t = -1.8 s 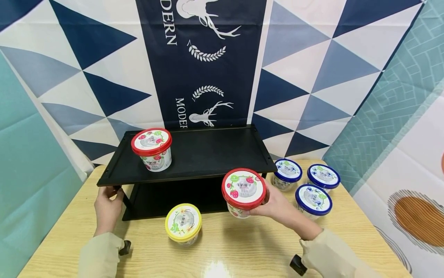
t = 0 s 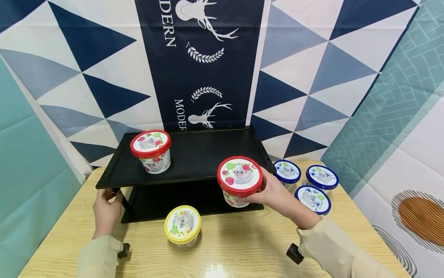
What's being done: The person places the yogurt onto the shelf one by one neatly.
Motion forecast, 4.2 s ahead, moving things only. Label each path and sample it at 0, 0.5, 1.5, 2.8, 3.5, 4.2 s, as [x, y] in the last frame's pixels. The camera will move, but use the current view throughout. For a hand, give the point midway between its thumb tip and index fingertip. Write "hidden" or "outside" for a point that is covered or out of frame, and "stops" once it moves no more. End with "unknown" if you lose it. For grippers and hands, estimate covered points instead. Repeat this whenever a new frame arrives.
red-lidded strawberry yogurt cup: [239, 181] [239, 178] [238, 174] [237, 161] [236, 159] [232, 155]
right hand: [251, 180] [250, 178] [249, 172] [248, 161] [245, 157] [243, 154]

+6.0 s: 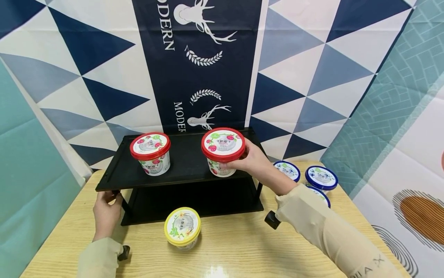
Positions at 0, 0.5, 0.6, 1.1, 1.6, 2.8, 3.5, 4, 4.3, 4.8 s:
red-lidded strawberry yogurt cup: [223, 151] [219, 150] [219, 150] [218, 150] [216, 149] [207, 149] [200, 148] [199, 148] [197, 147] [193, 149]
right hand: [233, 149] [230, 148] [230, 148] [229, 148] [226, 148] [217, 147] [210, 146] [208, 146] [207, 145] [203, 147]

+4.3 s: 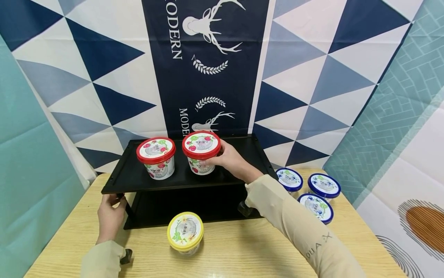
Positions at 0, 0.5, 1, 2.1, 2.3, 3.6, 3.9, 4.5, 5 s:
right hand: [211, 150] [208, 152] [206, 153] [203, 153] [203, 153] [204, 153] [212, 150] [229, 151] [242, 157]

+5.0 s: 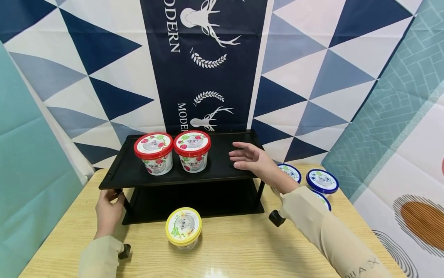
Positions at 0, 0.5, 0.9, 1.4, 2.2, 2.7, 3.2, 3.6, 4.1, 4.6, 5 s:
right hand: [241, 153] [245, 166] [242, 181] [235, 196] [223, 210] [214, 217] [208, 219] [204, 221] [198, 226] [193, 228] [193, 228]

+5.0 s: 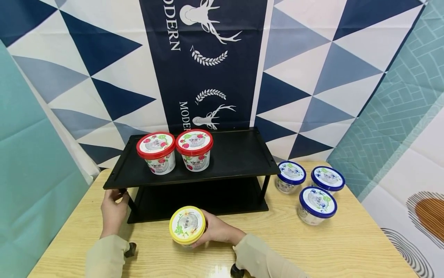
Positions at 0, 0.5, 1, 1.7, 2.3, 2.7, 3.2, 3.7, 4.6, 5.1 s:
yellow-lidded yogurt cup: [187, 226] [188, 225] [200, 217] [222, 203] [235, 190] [239, 184] [244, 170] [244, 160] [240, 152] [239, 148]
right hand: [196, 227] [197, 224] [208, 218] [230, 203] [245, 190] [250, 184] [253, 174] [253, 163] [249, 153] [247, 149]

